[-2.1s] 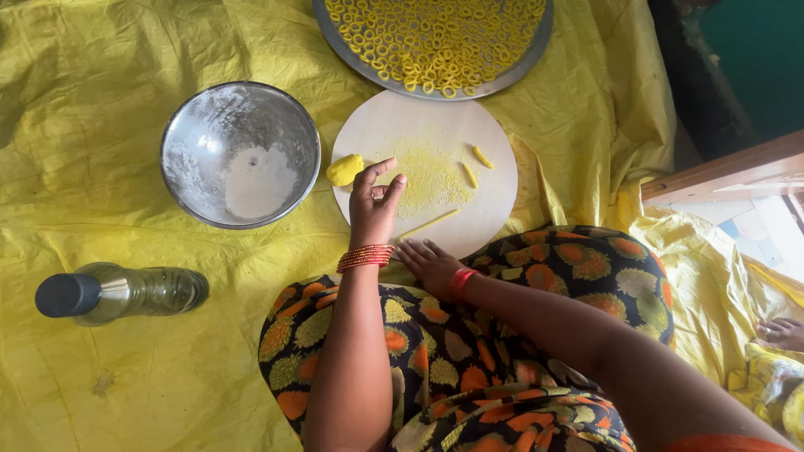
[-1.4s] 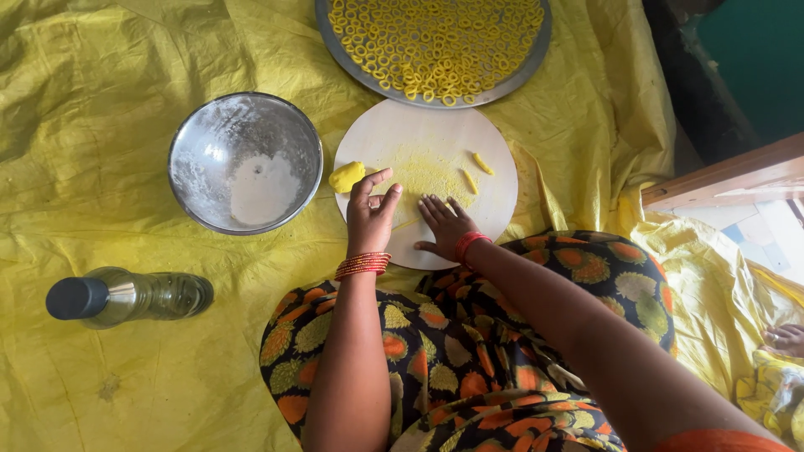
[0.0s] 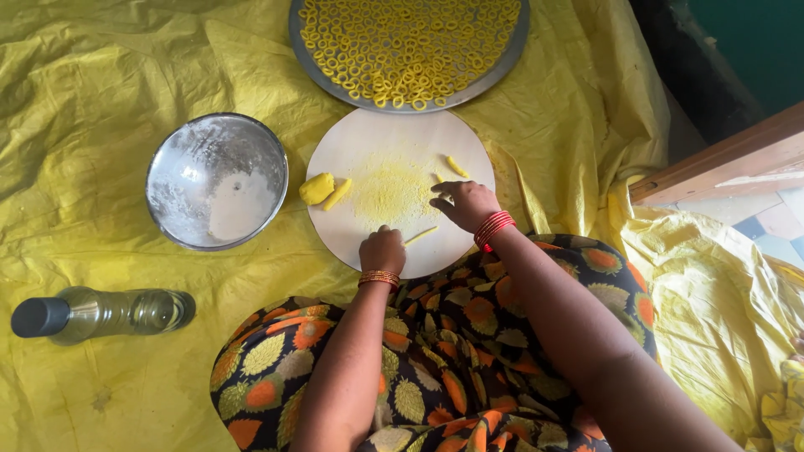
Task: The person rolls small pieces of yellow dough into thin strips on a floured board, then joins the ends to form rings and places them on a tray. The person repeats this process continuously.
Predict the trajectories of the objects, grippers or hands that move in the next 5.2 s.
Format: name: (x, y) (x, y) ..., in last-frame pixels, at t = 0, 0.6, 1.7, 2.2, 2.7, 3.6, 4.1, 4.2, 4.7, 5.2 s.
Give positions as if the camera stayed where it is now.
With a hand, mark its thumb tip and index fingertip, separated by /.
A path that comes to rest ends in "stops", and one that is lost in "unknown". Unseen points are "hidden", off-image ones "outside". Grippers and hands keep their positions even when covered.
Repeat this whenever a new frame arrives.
thin yellow dough strip: (412, 240) (410, 214) (407, 213) (409, 218) (420, 207) (431, 193) (422, 197) (423, 198) (422, 202) (422, 205)
left hand: (402, 243)/(396, 244) (406, 220)/(408, 214) (407, 212)/(402, 203) (408, 220)/(404, 202) (409, 233)/(404, 224) (429, 209)/(426, 197) (405, 198)/(401, 184) (404, 195)/(398, 181) (406, 195)/(403, 186) (412, 197)/(408, 184)
right hand: (431, 202)/(434, 191) (426, 213)/(422, 199) (414, 218)/(409, 194) (418, 221)/(413, 216) (423, 206)/(418, 195) (440, 180)/(434, 174) (439, 183)/(436, 174) (437, 186)/(433, 177) (427, 194)/(425, 189) (423, 204)/(420, 178)

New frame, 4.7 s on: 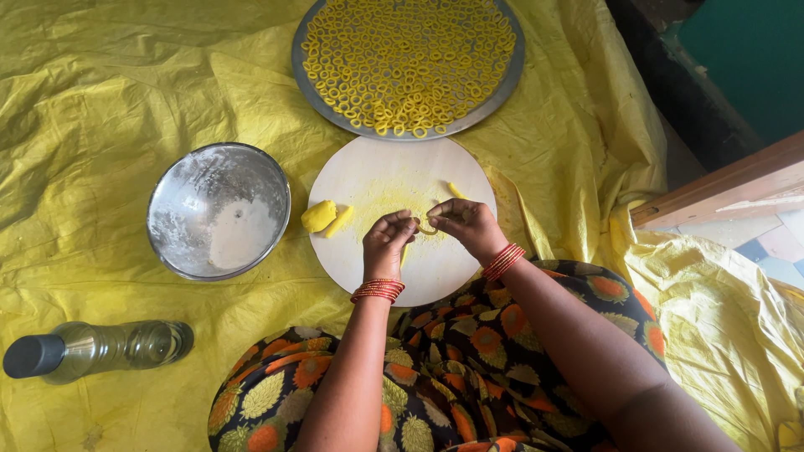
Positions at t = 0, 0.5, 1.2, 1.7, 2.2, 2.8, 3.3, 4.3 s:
thin yellow dough strip: (427, 230) (427, 233) (429, 236) (429, 236) (429, 242) (431, 243) (411, 226) (398, 216)
left hand: (411, 223)/(409, 214) (418, 225)/(414, 212) (421, 231)/(418, 214) (421, 231)/(418, 215) (424, 237)/(420, 215) (427, 238)/(423, 218) (405, 218)/(407, 213) (393, 209)/(398, 204)
right hand: (433, 223)/(431, 217) (429, 232)/(427, 207) (429, 233)/(429, 209) (433, 233)/(429, 212) (437, 230)/(427, 203) (440, 233)/(426, 203) (438, 220)/(434, 203) (448, 256)/(407, 241)

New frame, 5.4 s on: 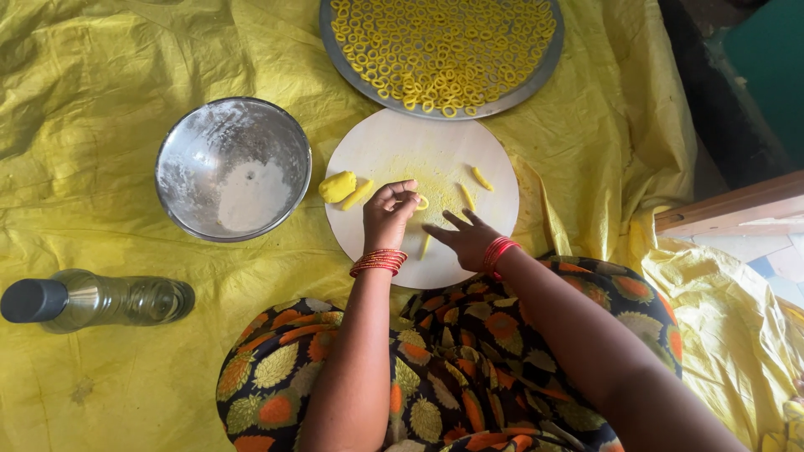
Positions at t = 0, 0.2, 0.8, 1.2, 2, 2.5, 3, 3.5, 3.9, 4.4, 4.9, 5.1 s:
thin yellow dough strip: (421, 202) (428, 203) (439, 219) (440, 216) (437, 212) (437, 213) (441, 213) (431, 209) (409, 225) hidden hidden hidden
thin yellow dough strip: (425, 245) (425, 245) (425, 245) (425, 245) (425, 245) (425, 245) (425, 245) (425, 245) (425, 245) (425, 245) (434, 231) (435, 228)
left hand: (417, 197)/(414, 186) (422, 199)/(420, 190) (435, 211)/(432, 194) (430, 206)/(431, 195) (429, 205)/(432, 200) (437, 212)/(434, 205) (438, 213)/(437, 215) (426, 213)/(425, 211) (404, 214)/(409, 215) (430, 144)/(411, 136) (418, 241)/(412, 239) (421, 228)/(416, 226)
right hand: (470, 249)/(425, 227) (450, 230)/(441, 211) (446, 216)/(445, 202) (449, 217)/(443, 191) (448, 216)/(441, 192) (445, 216)/(441, 193) (449, 214)/(443, 194) (460, 194)/(452, 182) (486, 161)/(476, 156) (466, 189)/(466, 179) (468, 194)/(467, 180) (467, 200)/(465, 187)

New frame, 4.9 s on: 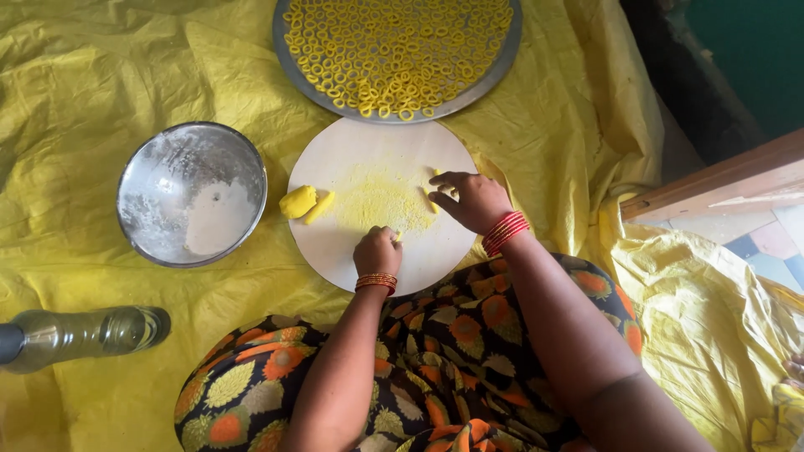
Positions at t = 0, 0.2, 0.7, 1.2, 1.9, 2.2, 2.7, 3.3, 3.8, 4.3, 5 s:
thin yellow dough strip: (397, 236) (392, 235) (369, 233) (379, 214) (379, 225) stops
left hand: (398, 241)/(392, 240) (398, 229)/(394, 227) (362, 215)/(364, 204) (380, 214)/(386, 209) (398, 227)/(405, 217) (398, 229)/(406, 220) (399, 228)/(404, 221) (394, 225)/(400, 225) (399, 228)/(403, 228) (397, 224)/(401, 228) (390, 219)/(398, 226)
right hand: (432, 195)/(432, 180) (433, 201)/(433, 187) (399, 235)/(399, 228) (415, 205)/(405, 193) (406, 218)/(399, 211) (409, 226)/(400, 219) (407, 227)/(398, 218) (404, 233)/(391, 217) (405, 230)/(401, 217) (408, 223)/(398, 205) (405, 222)/(397, 202)

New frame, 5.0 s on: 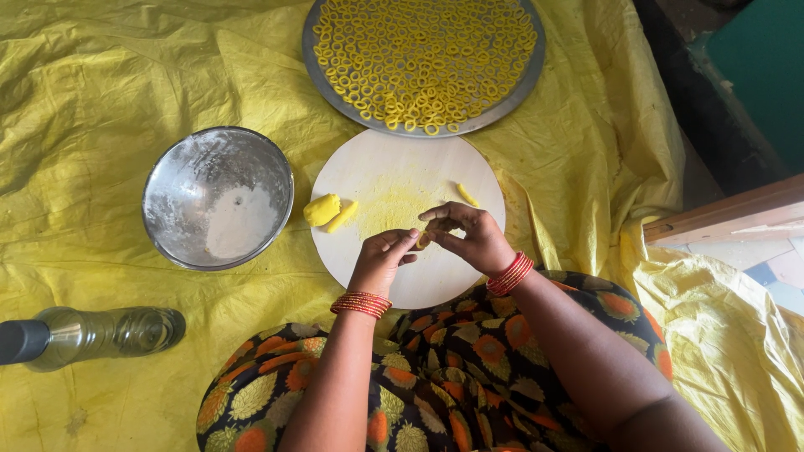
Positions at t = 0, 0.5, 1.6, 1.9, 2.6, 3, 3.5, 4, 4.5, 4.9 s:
thin yellow dough strip: (422, 240) (423, 243) (422, 245) (423, 241) (420, 236) (424, 240) (418, 238) (401, 239) hidden hidden
left hand: (414, 232)/(421, 239) (416, 234)/(421, 242) (417, 239)/(424, 245) (412, 234)/(420, 240) (421, 239)/(419, 227) (419, 238)/(420, 237) (409, 236)/(410, 235) (384, 228)/(399, 231) (432, 135)/(404, 114) (446, 220)/(449, 220)
right hand: (431, 236)/(423, 216) (430, 238)/(422, 217) (428, 245)/(419, 205) (432, 244)/(426, 196) (429, 245)/(421, 215) (430, 244)/(420, 215) (431, 232)/(425, 212) (474, 184)/(465, 175) (537, 151)/(525, 143) (537, 151)/(524, 141)

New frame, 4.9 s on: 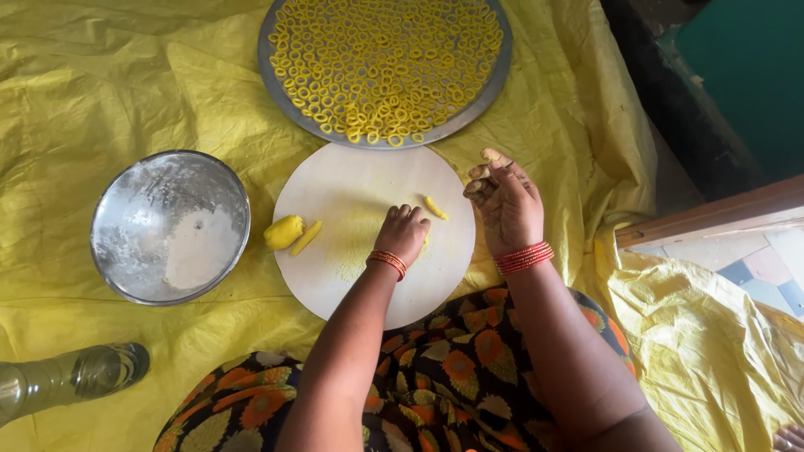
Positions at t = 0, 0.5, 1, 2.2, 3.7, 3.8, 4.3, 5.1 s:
short yellow dough piece: (425, 237) (403, 262) (392, 286) (391, 283) (384, 284) (393, 281) (386, 274) (376, 264)
left hand: (418, 230)/(421, 230) (393, 263)/(392, 261) (384, 287)/(376, 267) (339, 249)/(332, 244) (338, 236)/(333, 234) (339, 234)/(334, 232) (342, 231)/(337, 228) (346, 237)/(341, 233)
right hand: (499, 165)/(486, 155) (479, 179)/(467, 170) (450, 202)/(442, 195) (468, 203)/(471, 230) (400, 317)/(399, 270) (397, 334)/(400, 278) (369, 301)/(373, 244) (376, 293)/(386, 237)

